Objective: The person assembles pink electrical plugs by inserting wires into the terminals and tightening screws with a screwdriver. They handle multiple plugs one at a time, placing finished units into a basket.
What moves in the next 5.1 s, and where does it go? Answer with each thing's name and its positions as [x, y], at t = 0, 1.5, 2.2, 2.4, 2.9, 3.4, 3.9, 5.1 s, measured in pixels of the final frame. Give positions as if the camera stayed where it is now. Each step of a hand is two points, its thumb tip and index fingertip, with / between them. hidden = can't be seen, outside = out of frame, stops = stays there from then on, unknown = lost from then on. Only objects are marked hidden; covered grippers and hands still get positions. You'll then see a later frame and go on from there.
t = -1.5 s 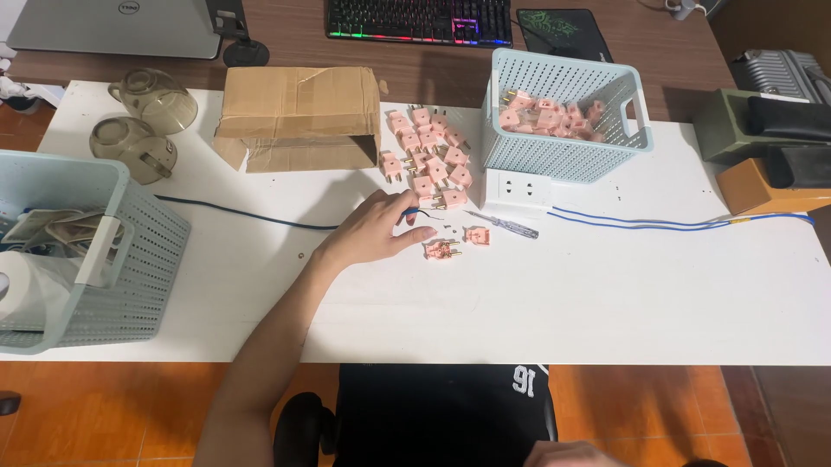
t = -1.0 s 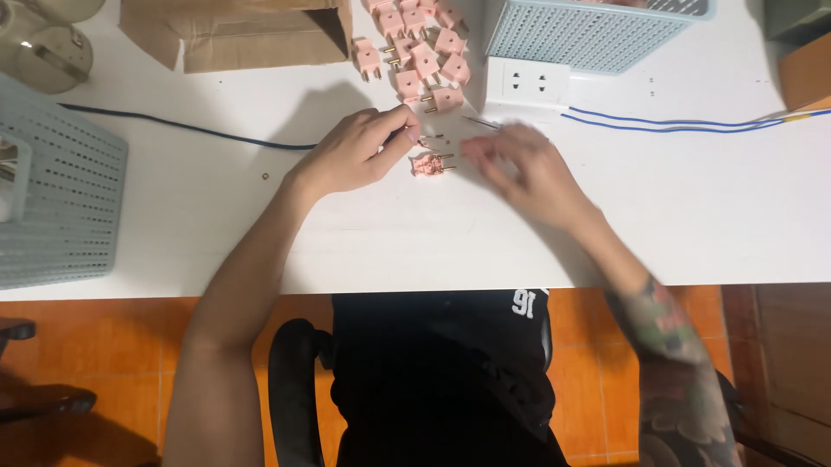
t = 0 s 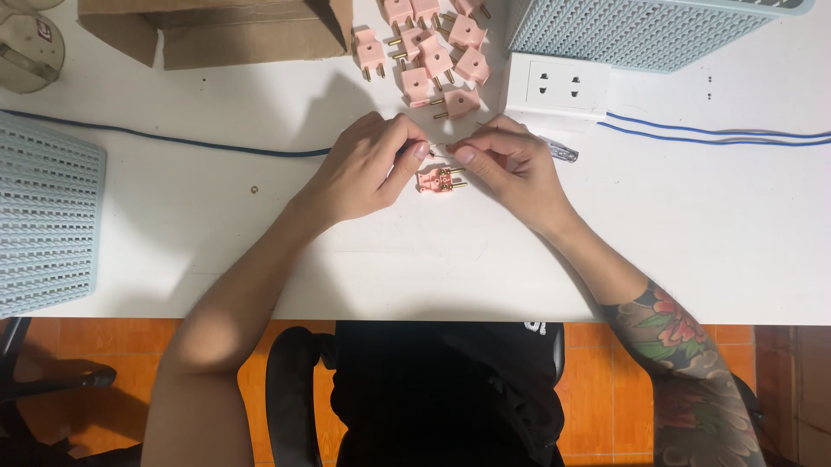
brass plug pin: [454, 170] [459, 166] [458, 172] [458, 166] [459, 165] [477, 153] [477, 151] [469, 158]
left hand: [422, 149]/[419, 149] [438, 187]/[425, 164] [443, 173]/[430, 167] [442, 171]/[429, 168] [442, 168]/[427, 170] [432, 164]/[424, 167] [426, 146]/[417, 160] [437, 155]/[425, 165]
right hand: [458, 149]/[450, 153] [464, 174]/[470, 163] [455, 179]/[452, 174] [459, 177]/[457, 170] [460, 174]/[456, 168] [471, 160]/[475, 147] [473, 155]/[474, 145] [462, 162]/[464, 152]

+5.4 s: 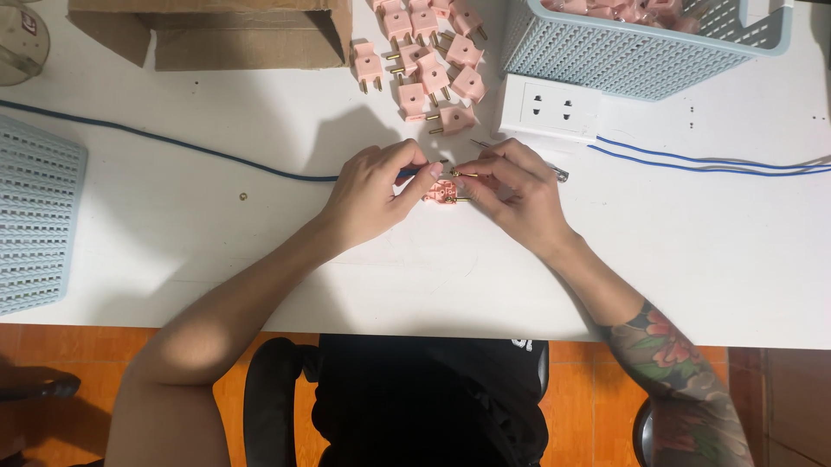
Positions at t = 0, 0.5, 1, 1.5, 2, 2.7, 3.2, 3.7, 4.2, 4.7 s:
dark blue electrical cable: [208, 148] [213, 154] [218, 158] [220, 160] [221, 161] [231, 165] [221, 168] [228, 170] [228, 172] [209, 174]
clear-handled screwdriver: [552, 170] [552, 170] [552, 170] [552, 170] [552, 170] [552, 170] [552, 170] [552, 170] [537, 163] [523, 157]
left hand: [436, 172]/[422, 178] [433, 170]/[420, 176] [429, 165]/[417, 179] [432, 170]/[418, 182] [434, 173]/[420, 185] [431, 207]/[440, 172] [428, 201]/[440, 178] [428, 202]/[432, 192] [428, 195]/[431, 193] [428, 201]/[426, 197]
right hand: [460, 178]/[461, 171] [457, 179]/[461, 171] [453, 178]/[459, 170] [454, 177]/[459, 169] [452, 179]/[458, 171] [457, 186]/[460, 180] [458, 188]/[455, 182] [461, 187]/[459, 188] [504, 166]/[510, 159] [548, 181]/[550, 153]

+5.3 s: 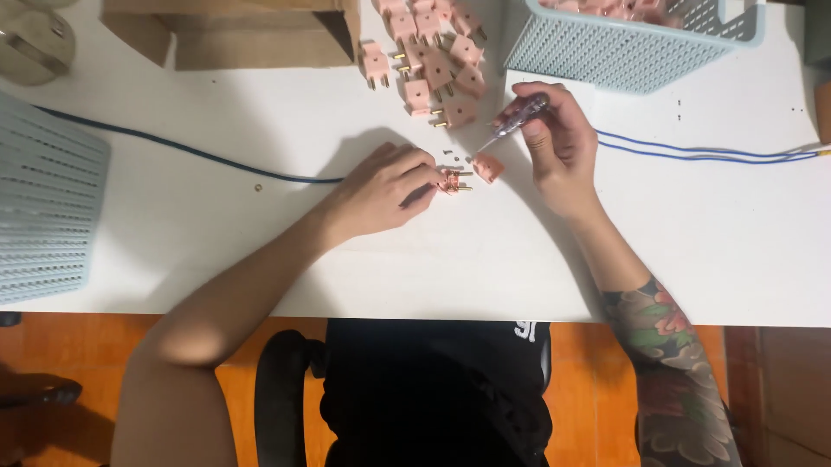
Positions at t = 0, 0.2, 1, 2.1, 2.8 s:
clear-handled screwdriver: [512, 125] [499, 134] [472, 153] [479, 143] [478, 148]
left hand: [434, 191]/[434, 187] [434, 186]/[437, 183] [435, 188]/[433, 185] [435, 188]/[443, 176] [436, 187]/[445, 173]
right hand: [521, 120]/[512, 92] [512, 132]/[500, 105] [468, 160]/[466, 130] [476, 148]/[473, 128] [468, 155]/[472, 132]

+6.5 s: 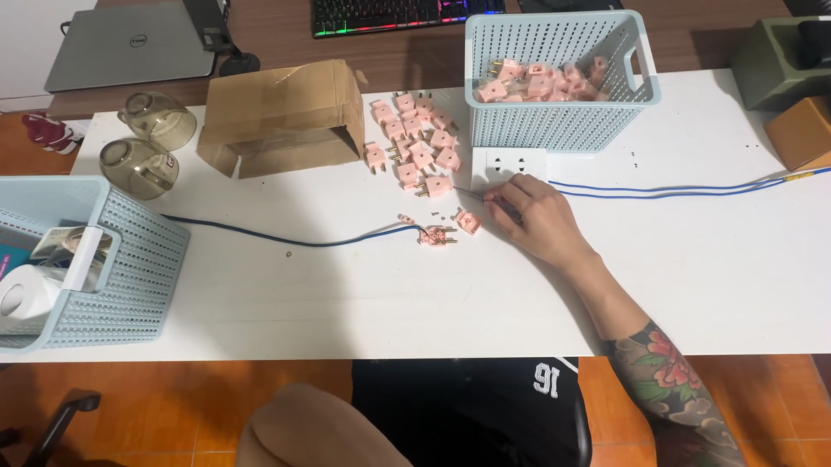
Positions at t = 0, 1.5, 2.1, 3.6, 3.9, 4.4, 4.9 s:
dark blue electrical cable: [296, 243] [279, 238] stops
brass plug pin: [449, 241] [441, 240] [443, 239] [442, 229] stops
clear-handled screwdriver: [486, 196] [468, 188] stops
right hand: [486, 204]/[494, 200] [443, 245]/[448, 230] [447, 248]/[451, 239] [442, 236]/[441, 229] [445, 236]/[444, 231] [442, 233]/[440, 229] [442, 229]/[438, 223]

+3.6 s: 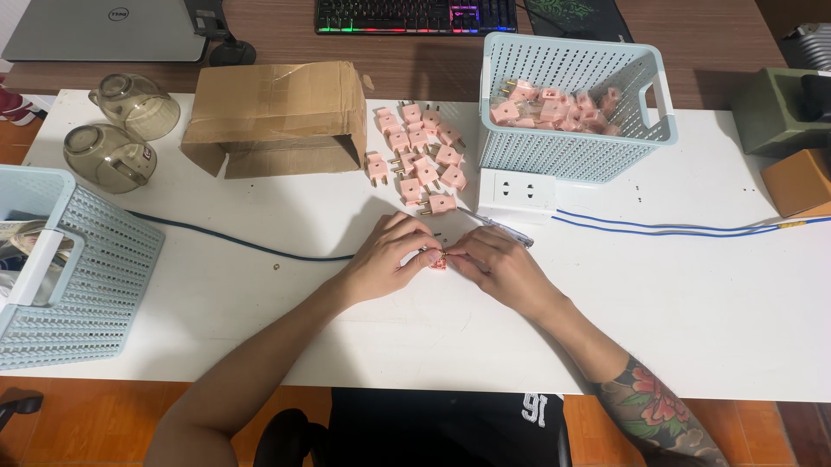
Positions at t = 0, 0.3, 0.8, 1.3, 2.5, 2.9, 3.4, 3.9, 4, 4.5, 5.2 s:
left hand: [440, 256]/[435, 256] [443, 260]/[437, 254] [441, 258]/[438, 257] [439, 253]/[437, 253] [436, 250]/[433, 252] [436, 252]/[432, 260] [438, 254]/[433, 262] [438, 255]/[433, 262] [435, 255]/[431, 258] [422, 257]/[421, 253] [429, 254]/[424, 250]

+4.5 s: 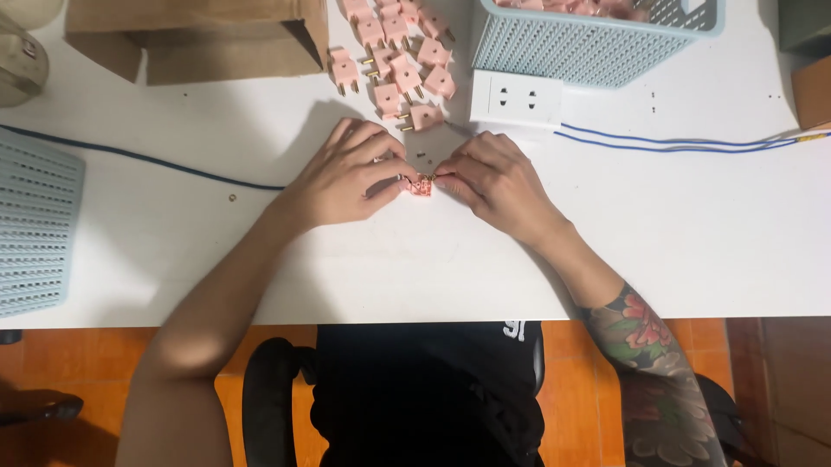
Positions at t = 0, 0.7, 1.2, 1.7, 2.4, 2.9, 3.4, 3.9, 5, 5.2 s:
dark blue electrical cable: [201, 174] [201, 172] [207, 174] [224, 180] [222, 181] [212, 180] stops
open pink plug base: [419, 187] [420, 186] [421, 188] [424, 189] [422, 181] [424, 173] stops

